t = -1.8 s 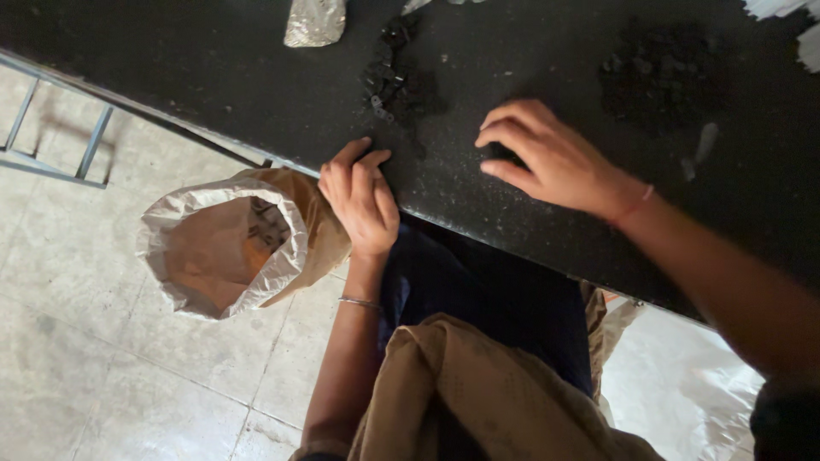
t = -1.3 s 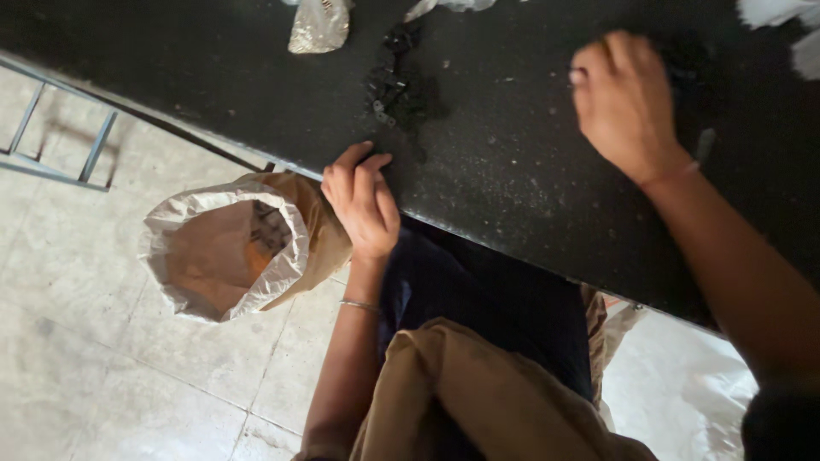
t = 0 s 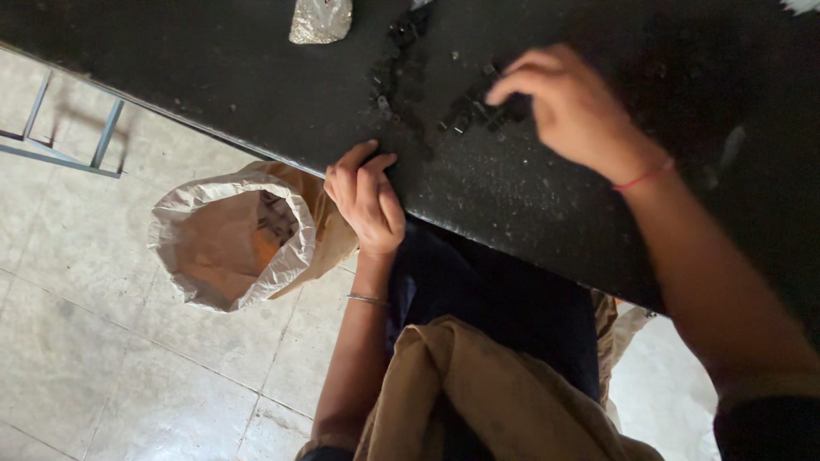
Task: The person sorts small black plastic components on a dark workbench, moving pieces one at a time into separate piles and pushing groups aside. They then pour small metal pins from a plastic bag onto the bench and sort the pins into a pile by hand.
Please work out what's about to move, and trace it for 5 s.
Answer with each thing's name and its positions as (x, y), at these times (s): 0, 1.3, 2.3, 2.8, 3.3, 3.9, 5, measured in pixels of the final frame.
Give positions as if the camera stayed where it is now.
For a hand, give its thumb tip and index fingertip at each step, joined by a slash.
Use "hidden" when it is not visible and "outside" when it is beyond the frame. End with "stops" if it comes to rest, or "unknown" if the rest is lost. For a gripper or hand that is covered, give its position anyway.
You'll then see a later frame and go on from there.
cluster of black plastic components: hidden (550, 126) (526, 145) (530, 151) (533, 156) (539, 166) (539, 166)
right hand: (546, 86)/(504, 94) (531, 133)/(521, 126) (523, 98)/(493, 99) (502, 123)/(476, 133) (537, 137)/(508, 159) (515, 75)/(482, 84) (532, 89)/(502, 87)

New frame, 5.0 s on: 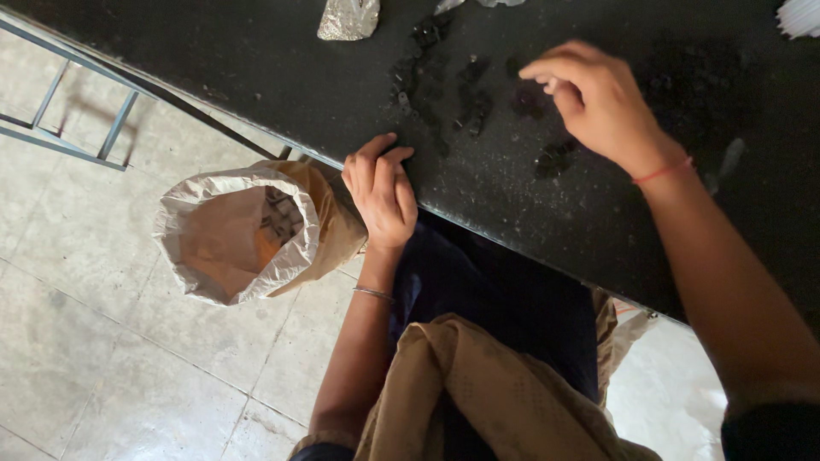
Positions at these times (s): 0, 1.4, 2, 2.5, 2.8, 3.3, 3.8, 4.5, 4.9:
right hand: (554, 81)/(525, 77) (516, 71)/(502, 69) (525, 148)/(530, 139) (600, 86)/(598, 82) (500, 68)/(479, 65) (596, 34)/(567, 35) (536, 91)/(506, 97) (490, 106)/(466, 97) (511, 80)/(495, 78)

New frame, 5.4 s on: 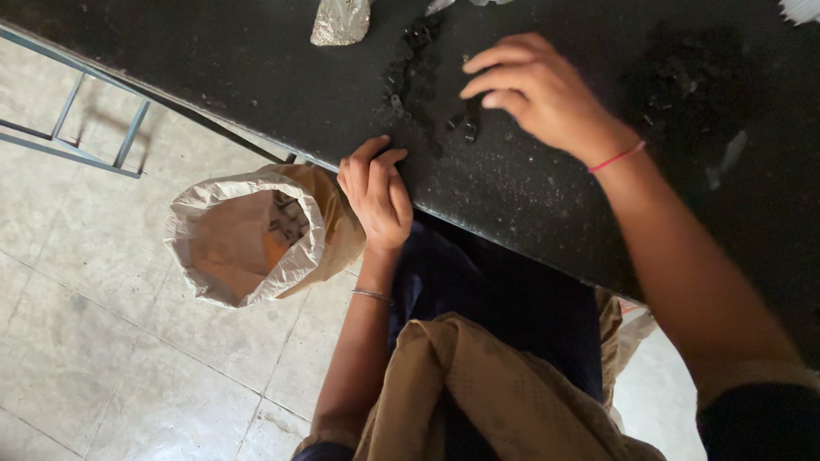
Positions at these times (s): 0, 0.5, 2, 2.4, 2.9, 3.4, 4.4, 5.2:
cluster of black plastic components: (465, 123) (465, 123) (465, 123) (465, 123) (465, 123) (465, 123) (420, 167) hidden
right hand: (486, 99)/(472, 95) (553, 29)/(535, 23) (507, 86)/(505, 75) (528, 66)/(515, 61) (508, 148)/(508, 126) (502, 97)/(488, 81) (437, 162)/(435, 149) (507, 159)/(508, 149)

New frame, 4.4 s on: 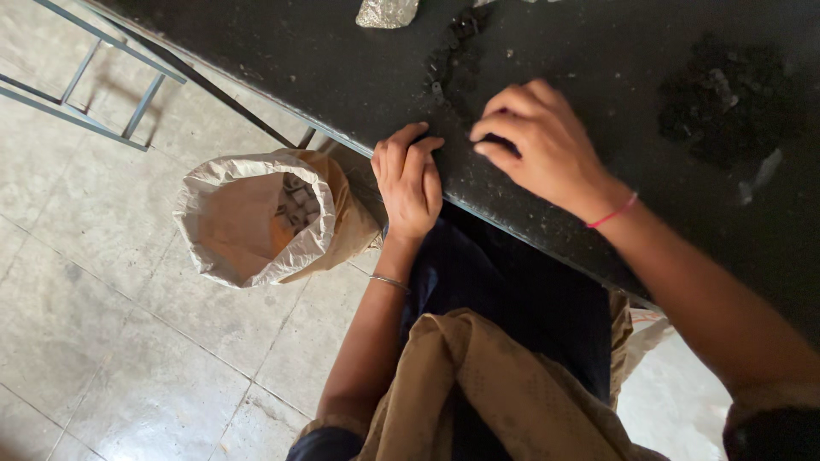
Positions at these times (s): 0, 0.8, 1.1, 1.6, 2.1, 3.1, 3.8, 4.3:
small bunch of black plastic components: (468, 23) (468, 23) (468, 23) (460, 24) (537, 117) stops
right hand: (481, 150)/(481, 136) (550, 153)/(552, 144) (641, 93)/(645, 93) (475, 27)/(452, 5) (628, 44)/(587, 43) (605, 91)/(602, 88) (588, 151)/(577, 118) (574, 120)/(566, 108)

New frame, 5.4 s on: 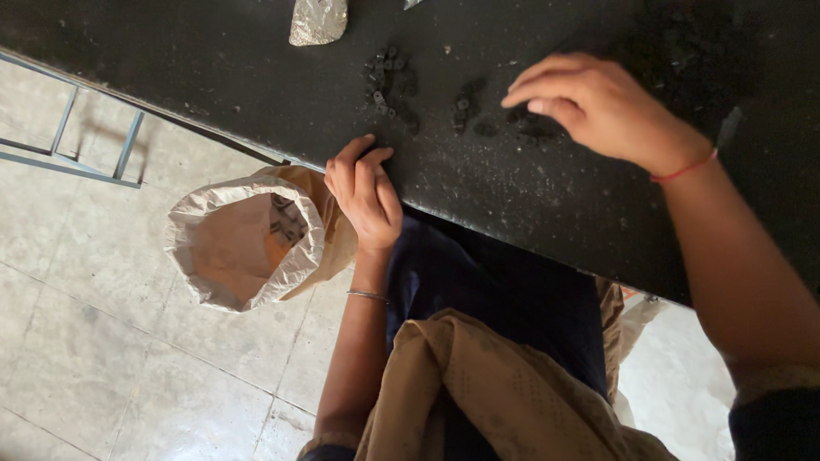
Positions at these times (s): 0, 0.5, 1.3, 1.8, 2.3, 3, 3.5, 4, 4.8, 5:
large pile of black plastic components: (692, 54) (692, 54) (692, 54) (692, 54) (692, 54) (692, 54) (692, 54) (684, 51) (723, 73) (745, 100)
small pile of black plastic components: (388, 81) (388, 81) (388, 81) (388, 81) (388, 81) (413, 75) (386, 82) (394, 85) (418, 89) (418, 89)
small bunch of black plastic components: (487, 113) (487, 113) (487, 113) (487, 113) (510, 148) (538, 168) hidden hidden hidden hidden
left hand: (381, 172)/(386, 150) (380, 169)/(385, 150) (378, 173)/(384, 152) (380, 165)/(382, 146) (498, 122)/(499, 93) (426, 76)/(418, 56) (408, 76)/(392, 53) (415, 77)/(402, 62) (721, 107)/outside (716, 138)/outside
right hand: (530, 107)/(511, 103) (549, 111)/(515, 117) (527, 49)/(507, 48) (498, 97)/(490, 70) (504, 172)/(512, 152) (557, 191)/(559, 150) (437, 120)/(442, 86) (625, 72)/(619, 57) (715, 38)/(717, 9) (752, 78)/(761, 25)

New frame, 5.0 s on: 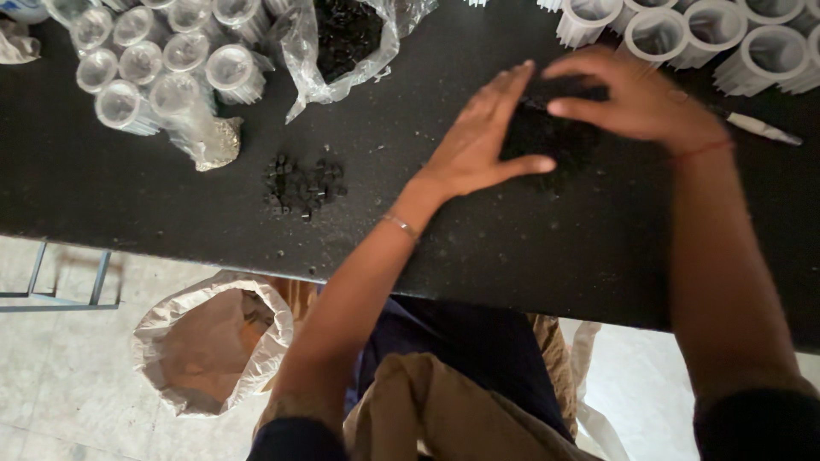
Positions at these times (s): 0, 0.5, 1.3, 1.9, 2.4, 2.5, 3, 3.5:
large pile of black plastic components: (557, 134) (562, 136) (566, 137) (584, 128) (602, 138) (567, 143) stops
small pile of black plastic components: (304, 184) (304, 184) (304, 184) (304, 184) (304, 184) (304, 184) (304, 184) (286, 188)
left hand: (547, 168)/(520, 63) (565, 194)/(552, 82) (572, 193)/(566, 72) (619, 173)/(615, 49) (631, 176)/(606, 61) (612, 153)/(579, 57) (289, 220)/(236, 162) (286, 217)/(271, 162)
right hand: (560, 115)/(555, 75) (583, 183)/(567, 91) (578, 184)/(569, 69) (569, 155)/(568, 89) (578, 139)/(582, 88) (576, 137)/(580, 89) (440, 199)/(427, 157) (307, 223)/(288, 157)

